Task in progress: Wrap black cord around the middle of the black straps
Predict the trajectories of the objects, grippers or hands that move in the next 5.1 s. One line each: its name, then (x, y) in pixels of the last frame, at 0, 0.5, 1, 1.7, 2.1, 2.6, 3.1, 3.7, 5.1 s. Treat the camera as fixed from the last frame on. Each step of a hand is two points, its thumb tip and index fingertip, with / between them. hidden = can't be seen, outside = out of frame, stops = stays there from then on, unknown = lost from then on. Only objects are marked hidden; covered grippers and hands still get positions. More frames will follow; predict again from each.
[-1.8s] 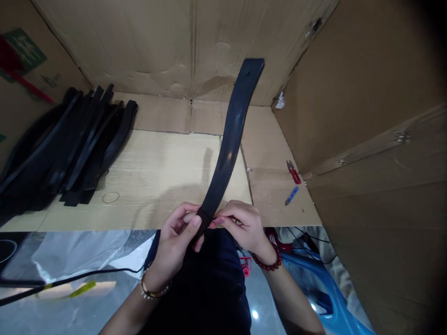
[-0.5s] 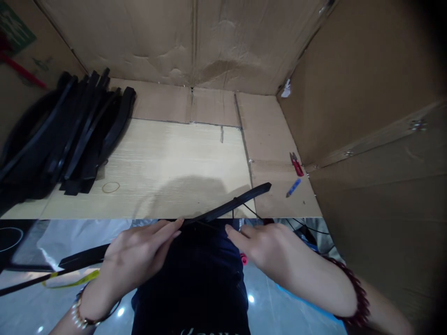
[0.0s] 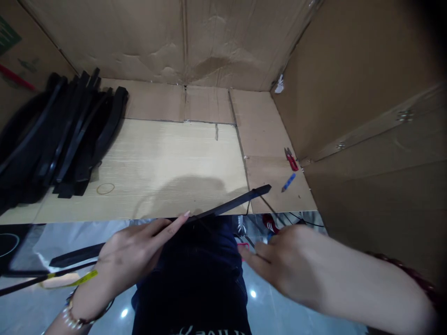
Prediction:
curved black strap bundle: (190, 220) (194, 215) (188, 197) (152, 206) (191, 203) (184, 203) (199, 193) (189, 195) (179, 214)
thin black cord: (247, 216) (236, 214) (221, 204) (208, 210) (199, 214) (191, 204) (201, 194) (197, 194) hidden
left hand: (157, 232)/(187, 212) (174, 222)/(193, 208) (161, 209)/(185, 193) (128, 219)/(152, 202) (160, 213)/(191, 198) (174, 207)/(184, 185) (176, 238)/(181, 225) (188, 190)/(190, 188) (174, 220)/(175, 191)
right hand: (268, 254)/(243, 248) (247, 287)/(220, 278) (228, 252)/(233, 258) unknown

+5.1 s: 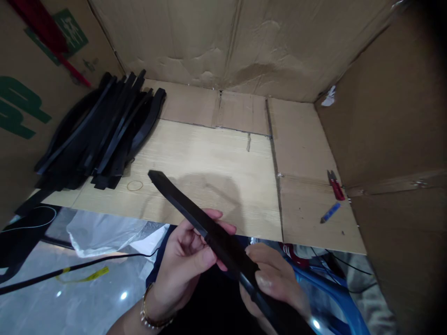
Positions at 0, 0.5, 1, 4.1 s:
curved black strap bundle: (223, 246) (221, 241) (220, 242) (239, 259)
thin black cord: hidden (234, 258) (233, 260) (243, 237)
left hand: (217, 251)/(219, 213) (199, 214)/(219, 196) (199, 219)/(213, 203) (219, 269)/(237, 265)

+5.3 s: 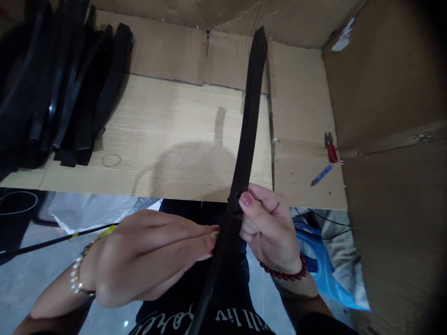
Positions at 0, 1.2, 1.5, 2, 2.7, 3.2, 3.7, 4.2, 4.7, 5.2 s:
curved black strap bundle: (228, 234) (216, 220) (220, 224) (219, 228) (213, 226) (216, 225) (213, 231) (211, 232) (227, 259) (223, 237)
thin black cord: (235, 210) (225, 202) (227, 201) (228, 204) (217, 210) (224, 207) (221, 220) (228, 225) (234, 245) (234, 243)
left hand: (201, 249)/(217, 253) (205, 216)/(232, 212) (207, 218)/(231, 248) (205, 223)/(232, 251) (208, 212)/(224, 221) (209, 206)/(218, 206) (208, 206)/(216, 216) (202, 212)/(218, 221) (233, 270)/(222, 268) (218, 242)/(212, 240)
right hand: (242, 193)/(241, 212) (231, 187)/(228, 201) (226, 189)/(225, 206) (229, 192)/(225, 209) (215, 200)/(215, 212) (214, 210)/(207, 203) (218, 221)/(216, 219) (231, 222)/(239, 234) (234, 247)/(237, 247) (249, 241)/(259, 245)

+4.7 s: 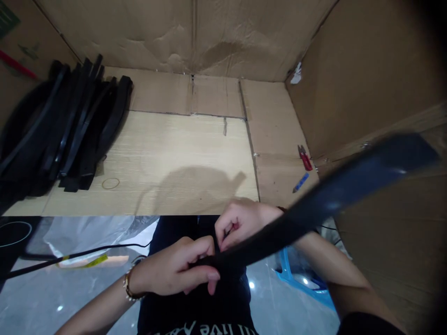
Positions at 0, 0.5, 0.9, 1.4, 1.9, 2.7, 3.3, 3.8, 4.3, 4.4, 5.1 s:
curved black strap bundle: (213, 264) (211, 246) (205, 234) (187, 225) (171, 202) (183, 223) (173, 218) (169, 223) (171, 232) (172, 234) (178, 242)
thin black cord: (219, 251) (218, 248) (238, 239) (259, 244) (211, 233) (255, 233) (257, 213) (222, 235) (253, 246) (247, 244) (252, 237)
left hand: (217, 273)/(209, 274) (206, 250)/(202, 251) (195, 241)/(202, 228) (174, 236)/(188, 223) (167, 214)/(174, 199) (178, 234)/(186, 220) (159, 222)/(172, 205) (159, 230)/(168, 218) unknown
right hand: (219, 253)/(223, 254) (230, 245)/(240, 248) (285, 269)/(249, 251) (331, 268)/(283, 253) (247, 271)/(241, 271) (274, 247)/(286, 249) (299, 223)/(285, 216) (245, 247)/(253, 255) (258, 254)/(274, 254) (265, 269)/(275, 273) (250, 227)/(242, 235)

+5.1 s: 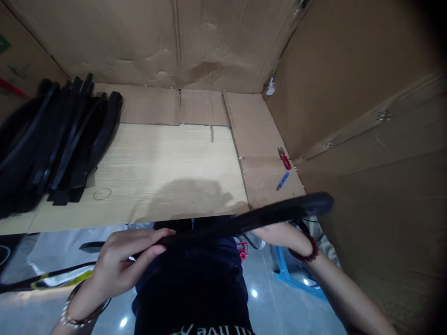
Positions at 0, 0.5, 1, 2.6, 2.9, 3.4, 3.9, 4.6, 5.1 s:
curved black strap bundle: (172, 241) (196, 276) (166, 232) (172, 262) (203, 254) (214, 243) (208, 245) (194, 247) (193, 242)
thin black cord: (241, 233) (245, 236) (234, 218) (216, 242) (226, 207) (222, 194) (211, 193) (198, 204) (201, 210)
left hand: (162, 241)/(174, 231) (182, 270)/(197, 263) (156, 239)/(166, 223) (163, 268)/(179, 265) (196, 257)/(204, 274) (218, 239)/(221, 249) (210, 247)/(208, 255) (183, 234)/(167, 213) (186, 210)/(183, 214)
right hand: (238, 223)/(233, 233) (243, 214)/(246, 223) (271, 222)/(272, 240) (251, 227)/(242, 232) (239, 210)/(229, 195) (234, 185)/(227, 187) (220, 184)/(223, 185) (200, 195)/(208, 196) (204, 197)/(211, 203)

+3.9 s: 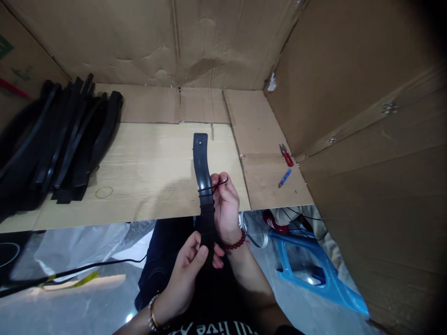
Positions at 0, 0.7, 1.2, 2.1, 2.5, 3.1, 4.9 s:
curved black strap bundle: (207, 242) (192, 244) (192, 239) (194, 247) (194, 250) (187, 241) (184, 241)
thin black cord: (210, 191) (196, 202) (200, 207) (205, 229) (204, 235) (202, 237) hidden
left hand: (209, 245)/(207, 252) (182, 231)/(166, 210) (185, 207)/(181, 212) (189, 228)/(186, 232) (188, 234)/(185, 234) (187, 230)/(191, 233) (175, 235)/(180, 236)
right hand: (218, 182)/(222, 182) (198, 193)/(207, 194) (203, 195)/(210, 200) (209, 217)/(211, 227) (209, 224)/(210, 234) (228, 243)/(215, 249) unknown

